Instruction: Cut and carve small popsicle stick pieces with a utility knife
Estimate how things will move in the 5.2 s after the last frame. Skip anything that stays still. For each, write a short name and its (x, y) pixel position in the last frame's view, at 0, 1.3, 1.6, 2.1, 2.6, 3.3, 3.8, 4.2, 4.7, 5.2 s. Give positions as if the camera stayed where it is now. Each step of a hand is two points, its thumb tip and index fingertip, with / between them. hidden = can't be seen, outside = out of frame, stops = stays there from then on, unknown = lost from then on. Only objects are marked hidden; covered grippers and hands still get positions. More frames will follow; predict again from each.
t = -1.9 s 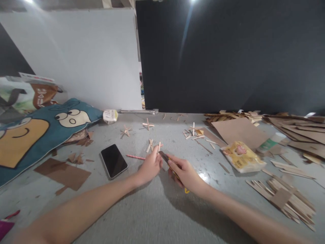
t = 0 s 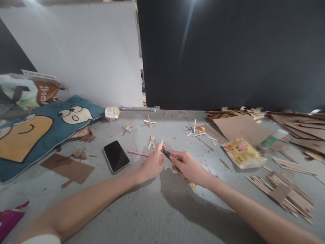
yellow and black utility knife: (178, 167) (173, 169) (176, 168) (173, 169) (173, 169) (172, 168) (175, 167) (172, 167) (171, 167) (176, 166)
right hand: (168, 157)/(166, 164) (164, 157)/(160, 160) (166, 156)/(163, 162) (166, 158)/(161, 161) (166, 159)/(160, 160) (165, 157)/(160, 160) (166, 156)/(162, 161) (165, 158)/(159, 158) (164, 158)/(159, 159) (166, 156)/(162, 161)

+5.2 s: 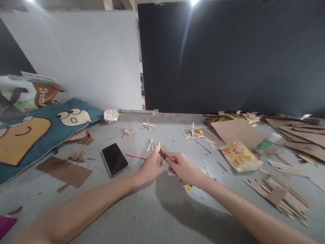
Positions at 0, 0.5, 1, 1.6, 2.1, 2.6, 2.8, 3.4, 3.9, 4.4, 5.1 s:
yellow and black utility knife: (175, 169) (172, 170) (176, 170) (169, 179) (162, 177) (166, 181) (165, 180) (163, 180) (165, 180) (171, 165) (178, 149)
small popsicle stick piece: (159, 148) (158, 148) (160, 149) (160, 154) (158, 154) (160, 155) (159, 155) (159, 154) (160, 155) (159, 146) (161, 149)
left hand: (165, 158)/(163, 154) (163, 158)/(163, 152) (162, 157)/(163, 152) (164, 159)/(161, 152) (163, 157)/(159, 151) (167, 161)/(161, 154) (166, 159)/(161, 154) (164, 160)/(161, 153) (164, 159)/(161, 153) (165, 151)/(160, 150) (168, 150)/(163, 156)
right hand: (165, 158)/(161, 163) (163, 160)/(158, 159) (165, 160)/(166, 164) (159, 167)/(162, 172) (153, 172)/(154, 165) (158, 172)/(159, 173) (156, 174)/(157, 171) (154, 176)/(156, 167) (156, 176)/(157, 170) unknown

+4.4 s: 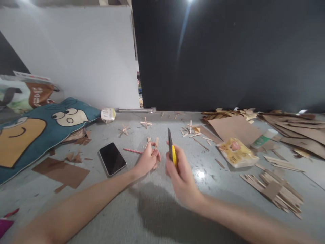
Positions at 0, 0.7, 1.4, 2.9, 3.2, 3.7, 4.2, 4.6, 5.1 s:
yellow and black utility knife: (169, 163) (175, 148) (174, 157) (176, 167) (175, 167) (175, 167) (175, 167) (175, 168) (177, 166)
left hand: (163, 150)/(158, 149) (166, 149)/(161, 154) (160, 146)/(158, 149) (162, 150)/(158, 150) (162, 151)/(157, 150) (162, 151)/(159, 148) (162, 152)/(163, 147) (161, 153)/(163, 150) (161, 156)/(164, 152)

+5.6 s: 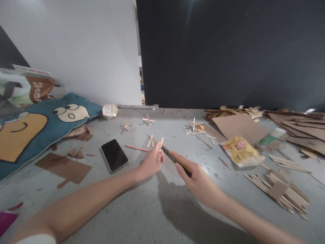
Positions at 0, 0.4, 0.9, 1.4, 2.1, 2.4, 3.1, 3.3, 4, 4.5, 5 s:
yellow and black utility knife: (179, 164) (172, 170) (179, 162) (177, 166) (185, 160) (193, 156) (204, 160) (201, 164) (195, 173) (190, 176) (188, 177)
small popsicle stick piece: (161, 144) (161, 144) (161, 145) (161, 144) (167, 150) (179, 163) (173, 160) (170, 156) stops
left hand: (164, 152)/(165, 150) (163, 154)/(165, 150) (164, 153)/(166, 151) (165, 151)/(166, 148) (168, 152)/(166, 141) (168, 155)/(172, 148) (173, 165)/(178, 165) (173, 163)/(174, 168) (171, 164)/(171, 161) (173, 164)/(171, 158) (172, 164)/(171, 157)
right hand: (176, 164)/(167, 151) (170, 174)/(166, 157) (175, 163)/(166, 151) (174, 167)/(166, 154) (180, 182)/(172, 158) (180, 158)/(183, 159) (191, 153)/(191, 151) (188, 157)/(186, 152) (185, 166)/(182, 163) (181, 170)/(177, 163) (180, 170)/(175, 164)

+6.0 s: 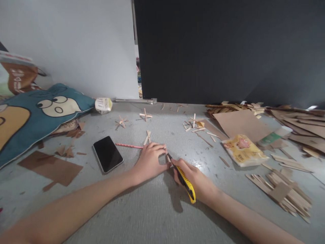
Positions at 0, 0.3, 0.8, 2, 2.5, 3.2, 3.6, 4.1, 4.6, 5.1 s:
yellow and black utility knife: (183, 179) (183, 179) (183, 177) (185, 177) (184, 177) (184, 179) (189, 177) (189, 181) (196, 184) (192, 180)
small popsicle stick piece: (167, 158) (167, 158) (167, 158) (168, 159) (168, 157) (168, 158) (167, 157) (168, 162) (168, 165) (170, 165)
left hand: (169, 163)/(169, 155) (169, 163)/(169, 155) (169, 163)/(169, 155) (170, 163)/(169, 154) (169, 162)/(171, 152) (169, 162)/(170, 154) (167, 159)/(169, 157) (164, 153)/(164, 154) (166, 157)/(163, 156) (165, 156)/(162, 155)
right hand: (177, 171)/(170, 166) (177, 170)/(170, 166) (178, 170)/(171, 167) (176, 169)/(172, 164) (177, 170)/(169, 164) (178, 172)/(170, 167) (181, 170)/(174, 166) (181, 173)/(172, 169) (184, 176)/(177, 176) (179, 173)/(175, 174)

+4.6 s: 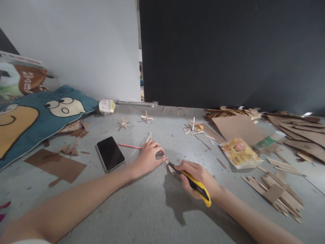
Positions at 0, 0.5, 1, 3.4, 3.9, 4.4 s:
yellow and black utility knife: (194, 183) (191, 179) (187, 157) (183, 150) (188, 144) (182, 152)
small popsicle stick piece: (168, 165) (169, 166) (166, 158) (168, 159) (169, 154) (167, 160)
left hand: (166, 158)/(163, 157) (165, 157)/(163, 156) (158, 149)/(163, 150) (157, 149)/(162, 149) (156, 149)/(161, 148) (155, 149)/(159, 147)
right hand: (183, 175)/(177, 175) (178, 172)/(174, 174) (176, 152)/(175, 158) (177, 134)/(184, 152) (176, 134)/(185, 151) (174, 137)/(183, 153)

